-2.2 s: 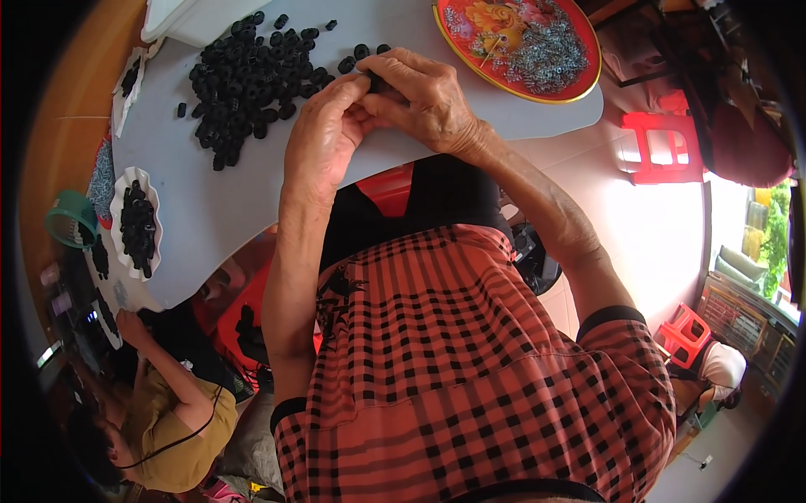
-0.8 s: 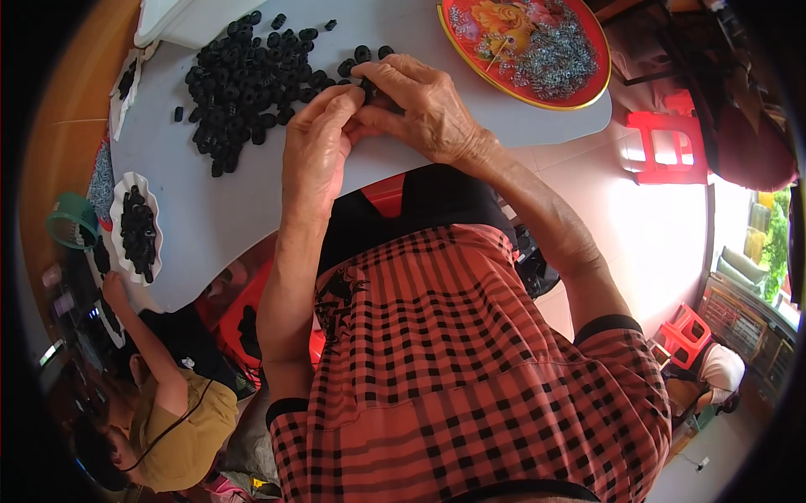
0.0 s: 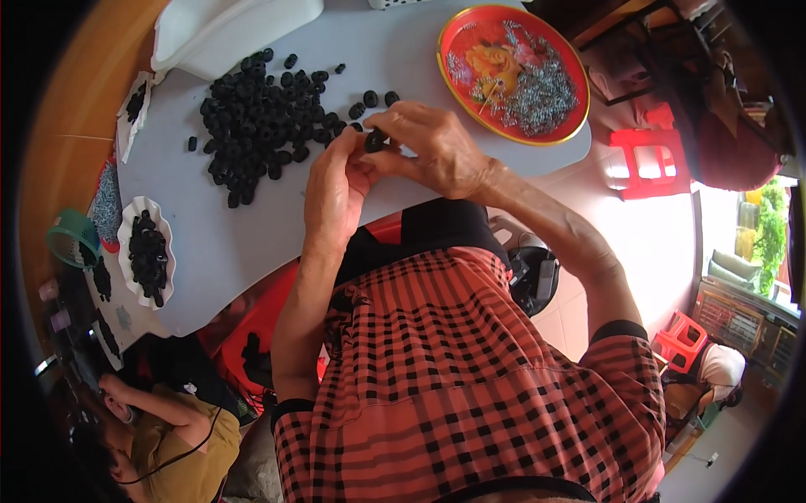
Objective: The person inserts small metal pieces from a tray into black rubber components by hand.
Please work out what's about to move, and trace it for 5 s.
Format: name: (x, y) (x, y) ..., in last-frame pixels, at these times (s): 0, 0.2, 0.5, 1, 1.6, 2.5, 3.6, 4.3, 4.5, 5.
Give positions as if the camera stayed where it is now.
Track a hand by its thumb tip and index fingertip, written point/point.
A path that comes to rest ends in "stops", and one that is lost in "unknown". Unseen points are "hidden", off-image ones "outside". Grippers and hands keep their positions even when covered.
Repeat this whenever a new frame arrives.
black oval rubber component: (370, 98) (370, 98) (370, 98) (366, 98) (390, 112) (406, 118) hidden (389, 122) (380, 132) (371, 150)
small metal piece: hidden hidden hidden hidden hidden hidden hidden (412, 98) (392, 121) (377, 142)
left hand: (341, 132)/(368, 136) (351, 133)/(381, 143) (347, 141)/(375, 146) (361, 143)/(378, 142) (377, 120)/(379, 106) (393, 127)/(396, 113) unknown
right hand: (376, 163)/(370, 123) outside (384, 33)/(386, 10) (380, 103)/(373, 91) (491, 45)/(492, 37) (490, 38)/(489, 33) (475, 37)/(475, 33) (417, 100)/(415, 92) (404, 123)/(400, 113) (388, 138)/(388, 138)

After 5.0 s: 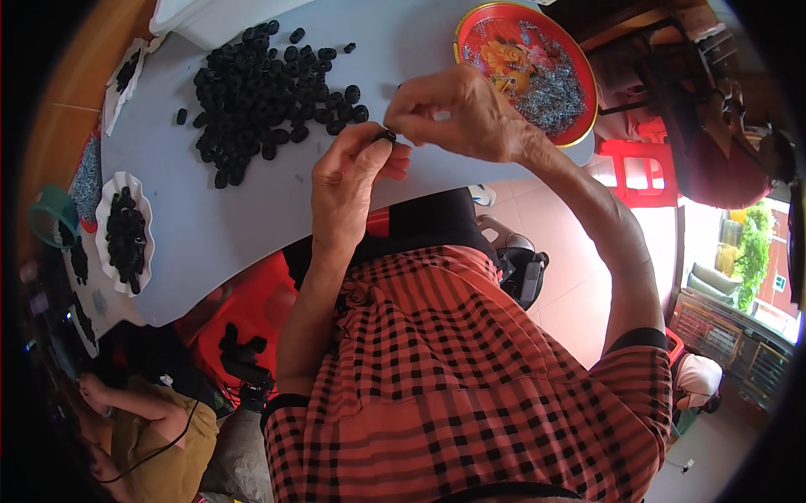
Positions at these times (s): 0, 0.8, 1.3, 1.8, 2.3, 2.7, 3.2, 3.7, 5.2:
black oval rubber component: (385, 136) (368, 126) (382, 130) (384, 131) (394, 124) (385, 123) (391, 130) (386, 128) hidden
black oval rubber component: (353, 93) (353, 93) (353, 93) (353, 93) (353, 93) (353, 93) (353, 93) (353, 93) (354, 121)
small metal piece: hidden (362, 103) (383, 121) (387, 124) hidden hidden hidden hidden hidden
left hand: (385, 142)/(391, 132) (362, 131)/(374, 119) (377, 132)/(390, 123) (384, 129)/(394, 127) (394, 127)/(398, 123) (375, 128)/(385, 122) (375, 119)/(395, 124) (366, 119)/(395, 121) (346, 122)/(351, 111)
right hand: (401, 126)/(400, 125) (377, 106)/(366, 97) (396, 121)/(382, 118) (402, 128)/(389, 124) (412, 126)/(397, 114) (391, 155)/(385, 106) (385, 152)/(379, 113) (382, 149)/(376, 111) (360, 103)/(342, 95)

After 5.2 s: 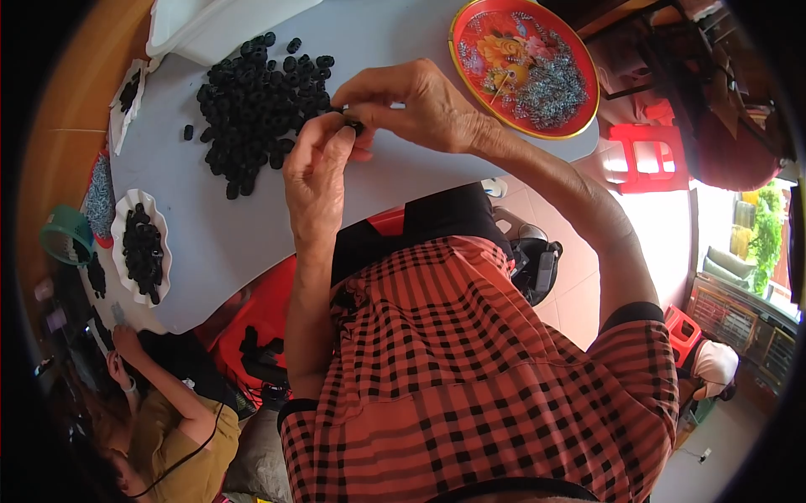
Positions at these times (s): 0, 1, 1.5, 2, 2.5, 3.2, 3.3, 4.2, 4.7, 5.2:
black oval rubber component: (354, 126) (360, 135) (348, 140) (356, 137) (369, 137) (352, 138) (351, 138) (342, 136) (342, 131) (353, 136)
black oval rubber component: (325, 60) (300, 44) (345, 64) stops
small metal piece: hidden hidden hidden hidden hidden hidden hidden (352, 92) (343, 122) (355, 129)
left hand: (346, 128)/(351, 116) (357, 143)/(362, 129) (345, 145)/(347, 128) (352, 142)/(354, 125) (368, 143)/(371, 129) (348, 144)/(352, 133) unknown
right hand: (358, 108)/(341, 102) (323, 57)/(323, 53) (442, 47)/(441, 38) (481, 52)/(480, 47) (379, 128)/(368, 116) (390, 112)/(383, 101) (389, 110)/(382, 100) (364, 90)/(361, 85) (355, 121)/(343, 121) (369, 128)/(354, 124)

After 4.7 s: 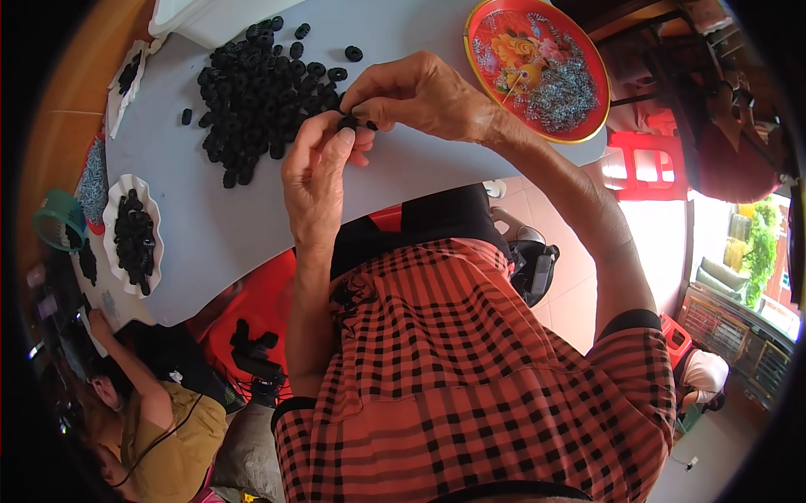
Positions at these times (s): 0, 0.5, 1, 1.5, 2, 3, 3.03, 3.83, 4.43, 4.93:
black oval rubber component: (348, 123) (359, 128) (369, 128) (363, 134) (371, 111) (385, 123) (387, 122) hidden hidden hidden
black oval rubber component: (354, 53) (354, 53) (354, 53) (354, 53) (354, 53) (354, 53) (354, 53) (360, 55) (387, 98) (430, 110)
small metal piece: (349, 113) (360, 121) (374, 121) (365, 127) hidden hidden hidden hidden hidden hidden
left hand: (343, 129)/(351, 118) (353, 129)/(362, 123) (366, 129)/(376, 124) (365, 136)/(364, 130) (376, 114)/(372, 111) (363, 110)/(387, 119) (362, 109)/(387, 119) (365, 121)/(382, 117) (393, 102)/(397, 94) (427, 112)/(438, 110)
right hand: (361, 113)/(349, 112) (375, 121)/(360, 116) (386, 123)/(370, 118) (378, 129)/(363, 122) (385, 107)/(372, 101) (375, 141)/(372, 109) (378, 139)/(374, 106) (365, 67)/(352, 52) (466, 68)/(459, 50) (498, 61)/(495, 52)

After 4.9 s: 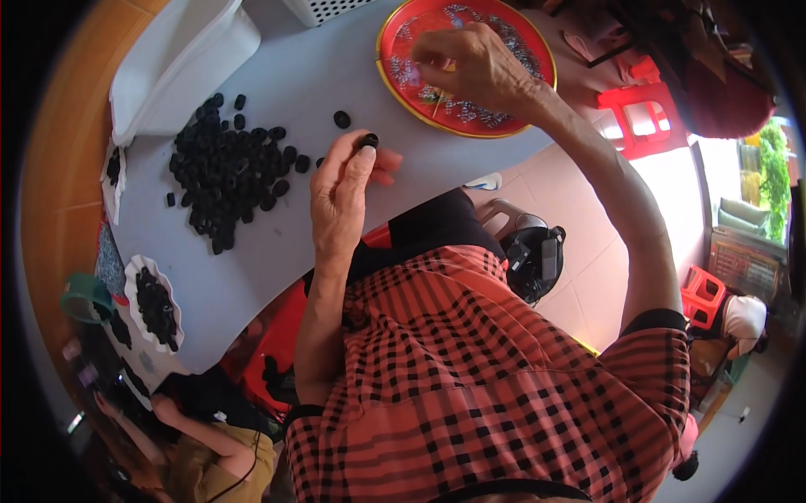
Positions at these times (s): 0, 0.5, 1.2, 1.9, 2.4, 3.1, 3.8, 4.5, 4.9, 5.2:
black oval rubber component: (368, 141) (338, 159) (295, 185) (288, 178) (313, 174) (313, 170) (313, 157) (324, 164) (324, 155) (320, 140)
small metal piece: hidden hidden hidden (298, 166) (312, 165) (313, 159) (315, 149) hidden hidden hidden
left hand: (364, 145)/(378, 137) (336, 160)/(351, 151) (291, 189)/(310, 173) (284, 185)/(299, 167) (308, 178)/(324, 165) (308, 172)/(324, 165) (306, 157)/(321, 151) (302, 158)/(330, 158) (307, 152)/(332, 157) (300, 171)/(331, 172)
right hand: (428, 67)/(422, 58) (350, 151)/(343, 148) (300, 125)/(287, 122) (312, 160)/(301, 157) (319, 163)/(304, 159) (323, 158)/(310, 156) (328, 151)/(313, 143) (323, 183)/(313, 154) (325, 172)/(314, 147) (328, 151)/(319, 120)

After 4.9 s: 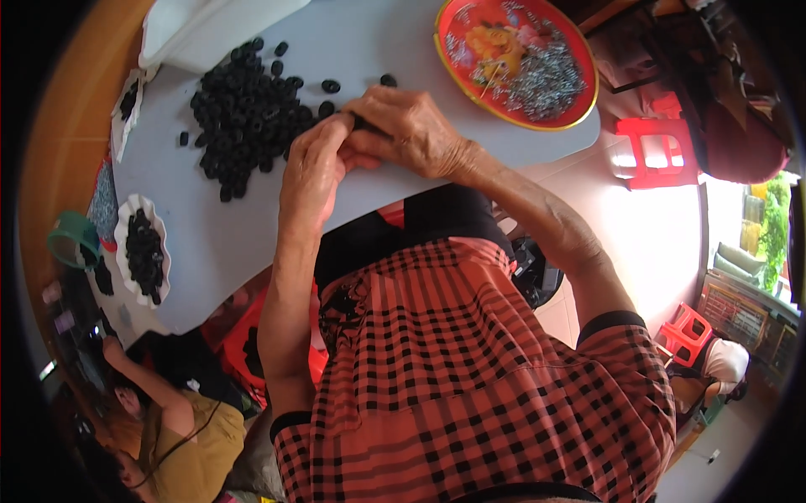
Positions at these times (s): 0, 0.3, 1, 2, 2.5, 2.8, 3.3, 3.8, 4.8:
black oval rubber component: (360, 122) (362, 105) hidden hidden hidden hidden hidden hidden hidden
black oval rubber component: (293, 83) (293, 83) (294, 82) (342, 150) (348, 151) stops
left hand: (342, 116)/(367, 127) (332, 135)/(362, 142) (321, 154)/(353, 157) (357, 150)/(371, 139) (346, 155)/(360, 148) stops
right hand: (356, 140)/(350, 113) (367, 118)/(363, 85) (311, 87)/(297, 80) (366, 137)/(352, 131) (375, 147)/(362, 135) (484, 53)/(476, 44) (492, 58)/(495, 57) (452, 68)/(451, 63) (407, 149)/(397, 138)

